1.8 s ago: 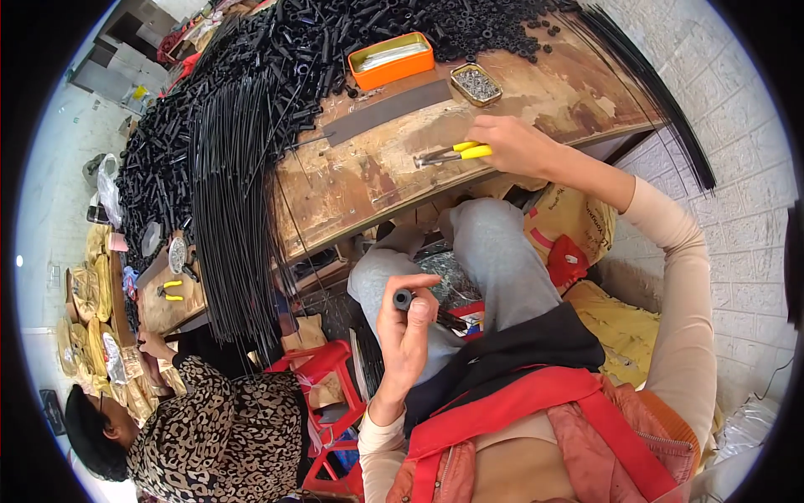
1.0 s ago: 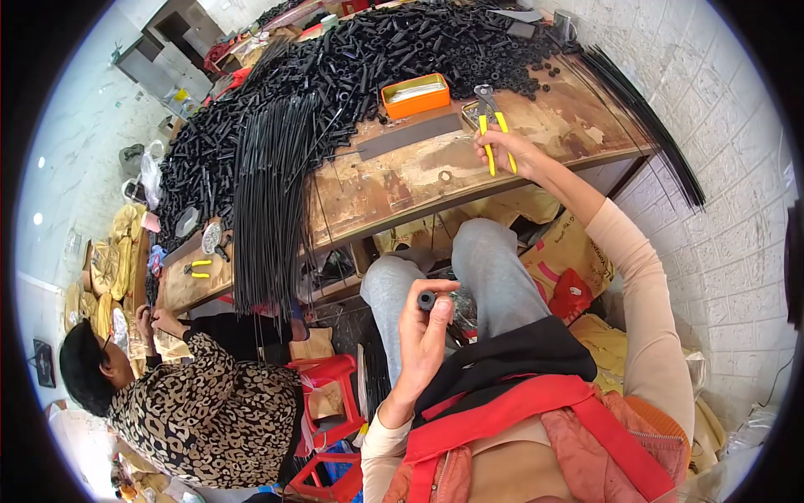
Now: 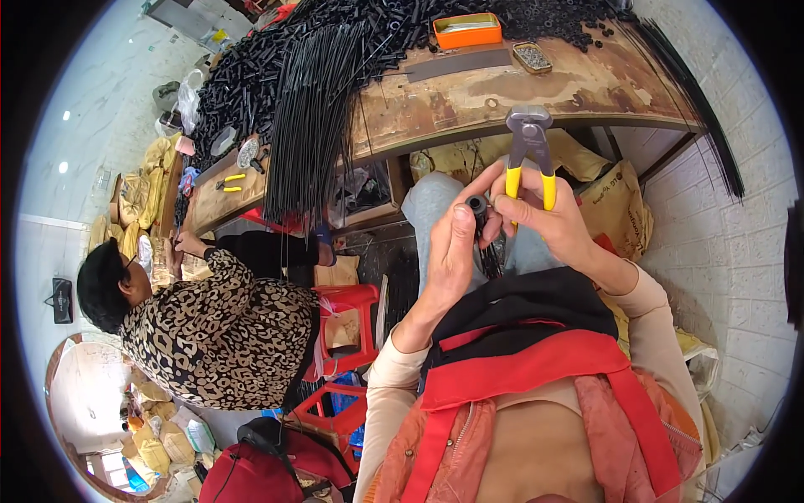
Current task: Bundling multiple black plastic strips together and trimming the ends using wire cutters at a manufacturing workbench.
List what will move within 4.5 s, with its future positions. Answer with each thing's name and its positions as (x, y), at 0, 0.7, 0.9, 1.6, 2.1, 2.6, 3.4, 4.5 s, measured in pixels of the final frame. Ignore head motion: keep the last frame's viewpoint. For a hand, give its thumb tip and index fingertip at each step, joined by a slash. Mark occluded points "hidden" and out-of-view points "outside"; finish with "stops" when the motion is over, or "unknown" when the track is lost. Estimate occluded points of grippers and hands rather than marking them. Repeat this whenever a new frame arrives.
yellow-handled wire cutters: (530, 161) (518, 189) (534, 211) (552, 206) (550, 190) (613, 78) (623, 86) (623, 86)
black rib assembly with tube hub: (481, 224) (452, 211) (480, 210) (484, 210) (487, 211) (301, 296) hidden hidden
left hand: (459, 202)/(492, 171) (425, 184)/(469, 157) (464, 187)/(502, 197) (466, 190)/(497, 210) (437, 172)/(484, 171) (246, 219)/(287, 228) (408, 253)/(408, 247) (421, 275)/(420, 267)
right hand: (502, 203)/(498, 204) (533, 211)/(540, 208) (553, 233)/(553, 224) (558, 225)/(584, 244) (556, 206)/(565, 206) (617, 83)/(623, 73) (673, 99)/(673, 91) (687, 71)/(689, 73)

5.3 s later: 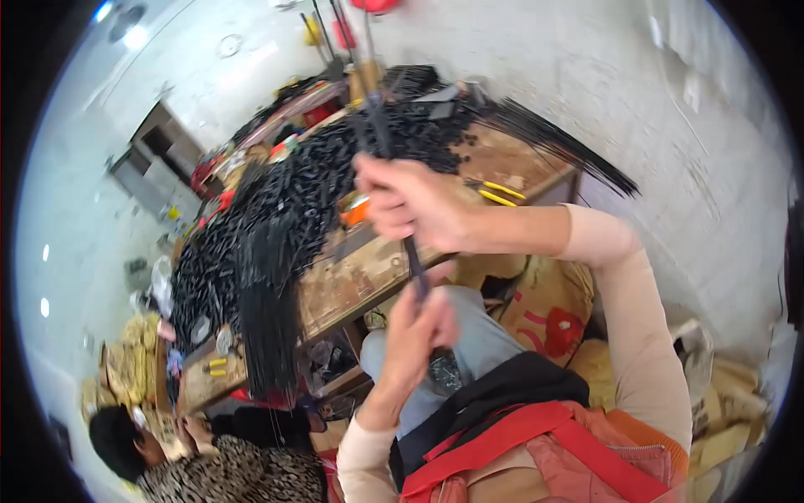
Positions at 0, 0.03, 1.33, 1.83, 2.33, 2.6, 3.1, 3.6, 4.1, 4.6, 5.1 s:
bunch of thin black strips: (402, 220) (397, 224) (382, 241) (358, 293) (368, 287) (354, 281) (350, 331) (370, 308) (388, 277) (401, 253) (379, 272)
left hand: (430, 290)/(439, 274) (416, 295)/(426, 281) (391, 264)/(406, 257) (364, 302)/(379, 284) (357, 287)/(388, 275) (343, 268)/(365, 259) (333, 305)/(346, 285) (392, 297)/(384, 260) (396, 246)/(407, 223) (405, 230)/(419, 225) (381, 275)/(410, 264)
right hand: (374, 162)/(380, 191) (364, 179)/(364, 206) (403, 218)/(414, 216) (312, 184)/(308, 198) (314, 207)/(303, 209) (303, 209)/(294, 212) (403, 158)/(387, 179) (555, 397)/(558, 398) (536, 377)/(533, 382) (465, 190)/(449, 167) (333, 180)/(317, 199)

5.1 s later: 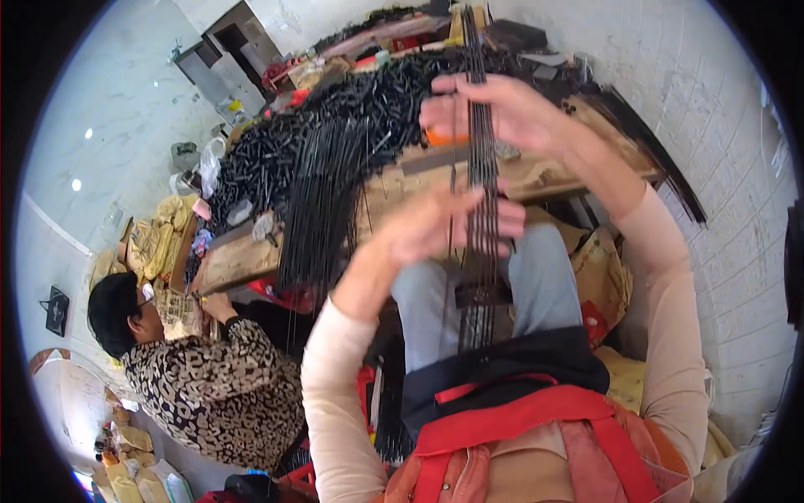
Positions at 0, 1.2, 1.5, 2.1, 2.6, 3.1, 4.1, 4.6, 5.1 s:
bunch of thin black strips: (481, 189) (460, 159) (437, 196) (441, 172) (421, 147) (442, 170) (437, 195) (433, 170) (430, 162)
left hand: (482, 192)/(507, 194) (432, 166)/(469, 166) (411, 153)/(428, 151) (405, 203)/(413, 198) (411, 132)/(441, 134) (437, 159)/(461, 161) (430, 196)/(434, 184) (438, 191)/(441, 175) (444, 190)/(447, 172)
right hand: (460, 85)/(430, 101) (451, 168)/(438, 168) (443, 223)/(437, 227) (431, 178)/(424, 185) (394, 75)/(381, 91) (416, 119)/(402, 125) (441, 227)/(431, 216) (466, 172)/(469, 173) (455, 128)/(454, 128)

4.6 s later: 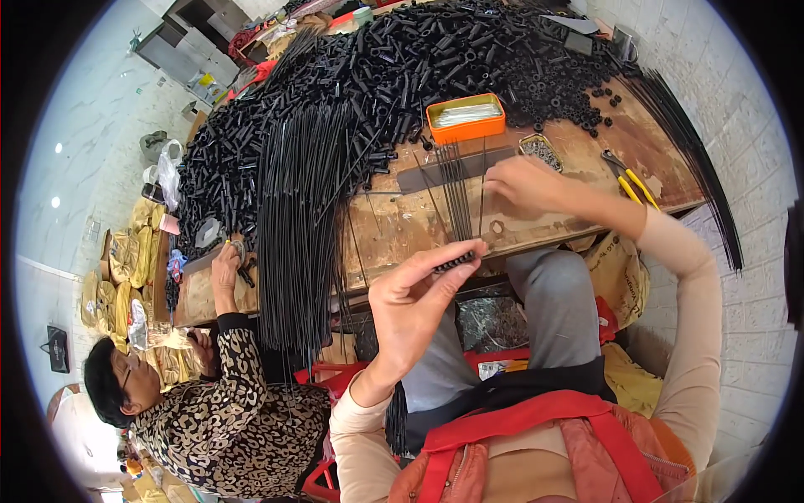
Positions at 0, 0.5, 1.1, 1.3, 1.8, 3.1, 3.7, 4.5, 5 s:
bunch of thin black strips: (460, 233) (456, 217) (457, 243) (457, 247) (451, 245) (460, 245) (459, 232) (461, 211) (460, 210)
thin silver wire: hidden hidden (473, 212) (470, 213) (459, 214) (470, 234) (456, 225) (471, 270) (445, 264)
left hand: (468, 269)/(473, 243) (478, 270)/(484, 242) (462, 228)/(462, 205) (458, 228)/(456, 204) (449, 227)/(448, 204) (463, 243)/(460, 212) (473, 251)/(468, 217) (484, 271)/(489, 219) (486, 268)/(487, 217)
right hand: (493, 186)/(496, 185) (473, 110)/(472, 108) (526, 222)/(476, 210) (525, 226)/(473, 213) (517, 229)/(463, 211) (512, 242)/(489, 222) (519, 214)/(493, 197) (470, 112)/(470, 111) (481, 151)/(471, 146)

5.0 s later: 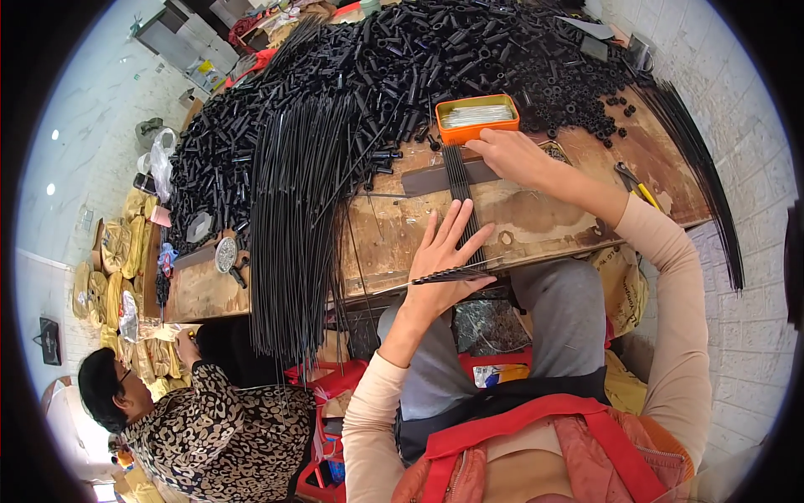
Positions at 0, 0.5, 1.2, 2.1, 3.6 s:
bunch of thin black strips: (465, 216) hidden hidden (464, 216) (473, 282)
thin silver wire: (447, 273) hidden hidden (450, 270) (470, 416)
thin silver wire: (462, 146) (458, 146) (455, 145) (450, 146) (453, 161)
right hand: (488, 153)/(478, 147) (482, 153)/(473, 147) (482, 152)/(474, 146) (471, 149)/(466, 142) (486, 105)/(485, 107)

